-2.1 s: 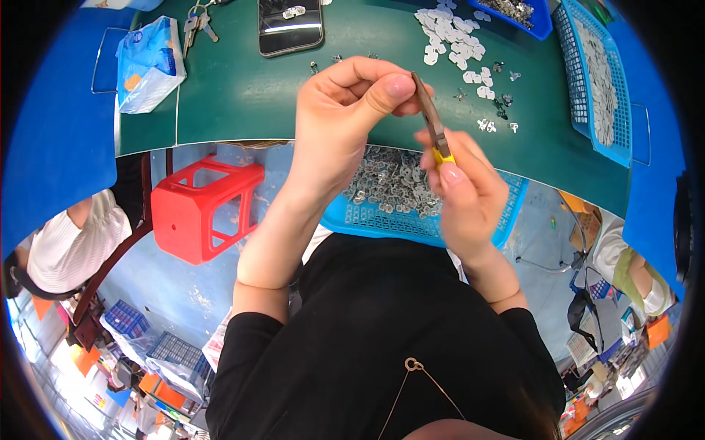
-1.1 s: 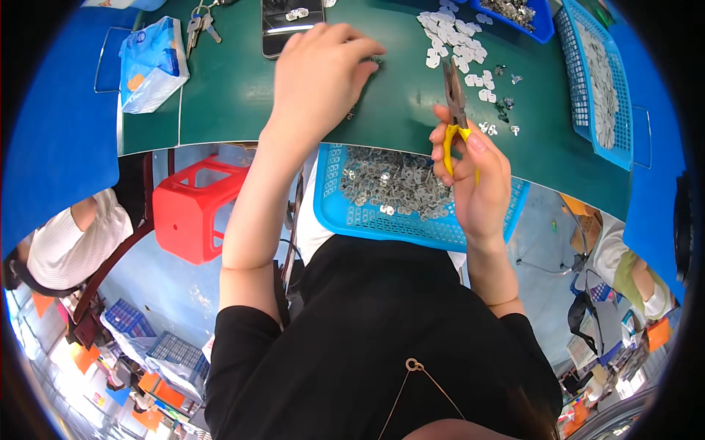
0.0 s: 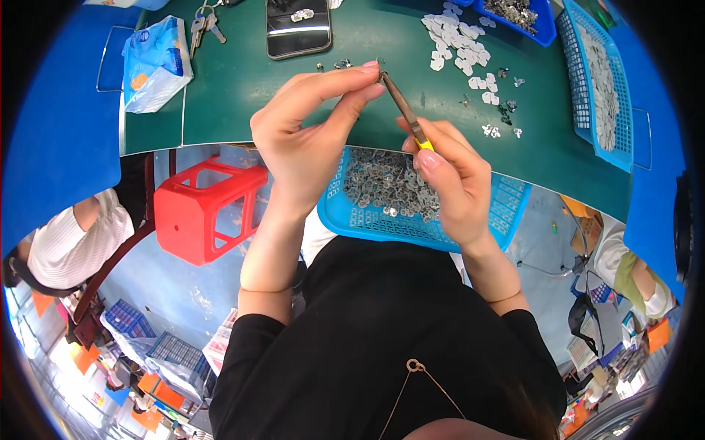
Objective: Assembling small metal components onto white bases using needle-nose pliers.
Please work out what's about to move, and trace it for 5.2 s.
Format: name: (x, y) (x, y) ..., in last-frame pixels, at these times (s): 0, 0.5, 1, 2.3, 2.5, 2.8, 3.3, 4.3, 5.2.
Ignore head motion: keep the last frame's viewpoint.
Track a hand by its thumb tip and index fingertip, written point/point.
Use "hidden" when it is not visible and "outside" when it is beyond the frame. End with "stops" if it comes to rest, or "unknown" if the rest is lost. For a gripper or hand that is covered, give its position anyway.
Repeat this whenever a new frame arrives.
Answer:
yellow-handled needle-nose pliers: (418, 131) (419, 130) (421, 132) (450, 120) (450, 122) (445, 120) (427, 131) (427, 132) (451, 159)
small metal clip: (380, 60) (380, 60) (380, 60) (380, 60) (387, 60) (407, 51) (396, 80) (399, 83) hidden
left hand: (369, 87)/(369, 71) (374, 91)/(378, 80) (378, 87)/(383, 80) (368, 60)/(376, 49) (377, 60)/(388, 55) (385, 56)/(394, 43) (384, 88)/(383, 71) (391, 93)/(385, 73) (365, 74)/(370, 54)
right hand: (426, 156)/(408, 115) (428, 150)/(410, 120) (429, 154)/(417, 119) (466, 140)/(433, 117) (467, 140)/(434, 117) (453, 140)/(432, 109) (433, 152)/(417, 117) (433, 151)/(418, 122) (467, 181)/(437, 157)

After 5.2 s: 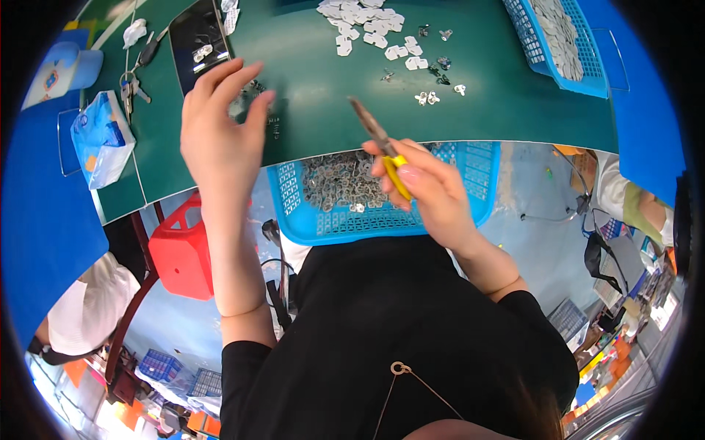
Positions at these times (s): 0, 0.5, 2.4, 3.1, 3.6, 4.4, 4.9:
yellow-handled needle-nose pliers: (383, 145) (494, 124) (432, 149) (438, 136) (497, 134) (466, 135) (450, 143)
small metal clip: (421, 98) (424, 99) (411, 110) (418, 93) hidden hidden hidden
left hand: (269, 91)/(265, 70) (417, 104)/(422, 94) (399, 90)/(406, 94) (405, 78)/(408, 81) (429, 107)/(427, 100) (416, 106)/(417, 94) (429, 106)/(427, 94)
right hand: (405, 164)/(370, 147) (509, 149)/(474, 117) (438, 166)/(426, 132) (465, 152)/(416, 139) (517, 157)/(476, 130) (476, 154)/(454, 130) (457, 164)/(444, 134)

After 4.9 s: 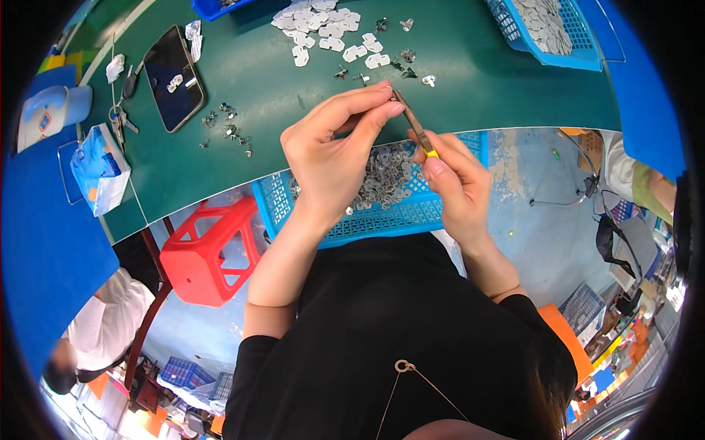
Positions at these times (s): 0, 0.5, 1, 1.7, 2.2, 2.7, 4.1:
yellow-handled needle-nose pliers: (423, 140) (422, 141) (426, 142) (427, 147) (428, 147) (427, 153) (450, 134)
small metal clip: (394, 98) (389, 92) (397, 99) (399, 107) (396, 110) (400, 117) hidden
left hand: (390, 105)/(386, 92) (392, 107)/(385, 94) (385, 102)/(384, 92) (383, 98)/(391, 99) (382, 99)/(390, 101) (387, 104)/(396, 106) (416, 92)/(410, 81)
right hand: (431, 161)/(417, 130) (431, 160)/(415, 131) (433, 162)/(417, 132) (438, 168)/(420, 135) (438, 168)/(420, 138) (452, 166)/(406, 162) (460, 159)/(447, 118)

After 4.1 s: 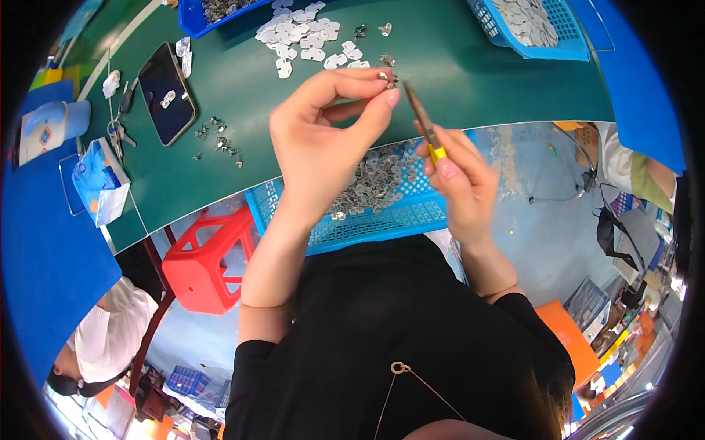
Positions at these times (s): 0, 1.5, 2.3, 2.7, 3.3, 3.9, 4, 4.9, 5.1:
yellow-handled needle-nose pliers: (431, 135) (414, 145) (444, 125) (426, 132) (402, 133) (405, 131) (411, 133) (403, 139) (393, 137)
small metal clip: (388, 79) (387, 107) hidden hidden hidden hidden hidden hidden hidden
small metal clip: (371, 73) (371, 73) (381, 73) (369, 72) (359, 91) (369, 88) (368, 86) (376, 100) (363, 97)
left hand: (390, 96)/(383, 86) (372, 97)/(382, 95) (373, 69)/(374, 63) (367, 84)/(365, 71) (354, 103)/(342, 71) (364, 104)/(354, 75) (364, 99)/(347, 78) (361, 91)/(369, 88) (359, 99)/(357, 88)
right hand: (441, 159)/(428, 120) (445, 151)/(393, 164) (467, 142)/(429, 124) (442, 157)/(415, 122) (412, 156)/(397, 120) (416, 152)/(399, 123) (419, 149)/(401, 123) (430, 144)/(377, 157) (412, 148)/(379, 138)

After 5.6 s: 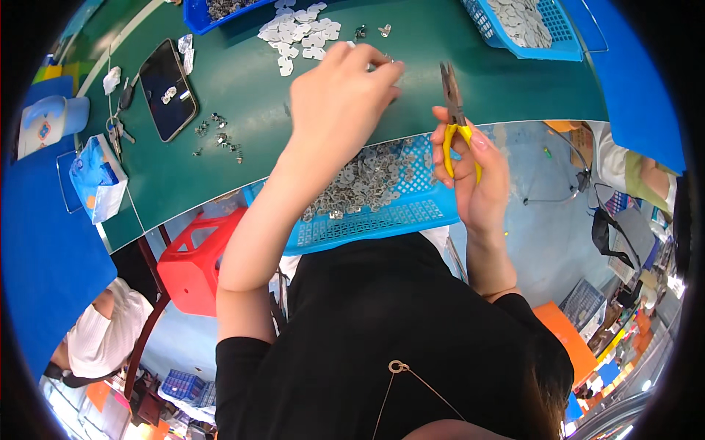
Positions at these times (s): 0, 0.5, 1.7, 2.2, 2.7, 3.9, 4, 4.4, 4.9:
yellow-handled needle-nose pliers: (456, 114) (428, 126) (421, 123) (421, 137) (436, 116) (457, 62) (455, 58) stops
small metal clip: (393, 79) (394, 65) (393, 82) (399, 82) hidden hidden hidden hidden hidden
small metal clip: (387, 60) (387, 60) (387, 60) (387, 60) (387, 60) (398, 53) (390, 59) (401, 80) (408, 86)
left hand: (388, 84)/(389, 71) (385, 57)/(388, 57) (379, 72)/(386, 72) (385, 84)/(389, 78) (378, 80)/(375, 71) (384, 46)/(395, 39) (376, 54)/(386, 45) (388, 75)/(391, 64) (402, 93)/(401, 72)
right hand: (479, 134)/(437, 113) (434, 150)/(421, 109) (429, 142)/(414, 114) (428, 158)/(414, 122) (457, 132)/(422, 115) (454, 79)/(468, 58) (450, 75)/(466, 52) (411, 93)/(410, 73) (414, 95)/(411, 67)

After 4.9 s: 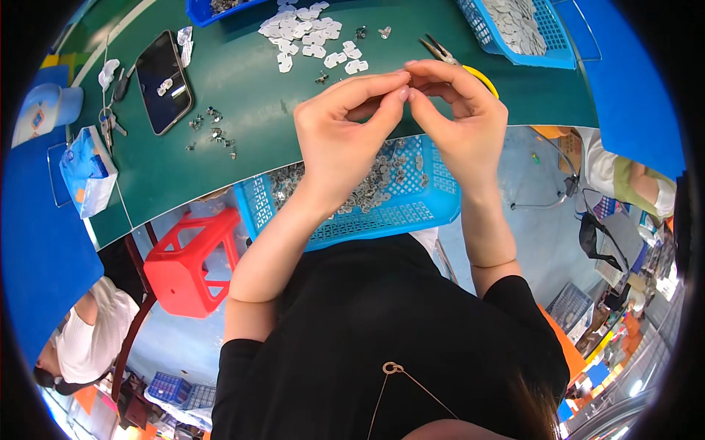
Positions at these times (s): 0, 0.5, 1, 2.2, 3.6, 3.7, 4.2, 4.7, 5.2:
yellow-handled needle-nose pliers: (449, 59) (449, 59) (449, 59) (449, 59) (397, 112) (398, 113) (402, 119) (405, 125) (442, 120)
small metal clip: (408, 86) (401, 86) (424, 94) (418, 79) (423, 73) stops
left hand: (400, 93)/(400, 72) (386, 75)/(394, 73) (394, 110)/(411, 94) (381, 80)/(390, 87) (357, 75)/(358, 72) (358, 76)/(359, 72) (360, 75)/(360, 71) (367, 79)/(372, 74) (364, 88)/(365, 74)
right hand: (412, 95)/(410, 68) (411, 98)/(413, 77) (429, 101)/(411, 83) (424, 86)/(416, 64) (408, 125)/(395, 113) (408, 125)/(395, 113) unknown

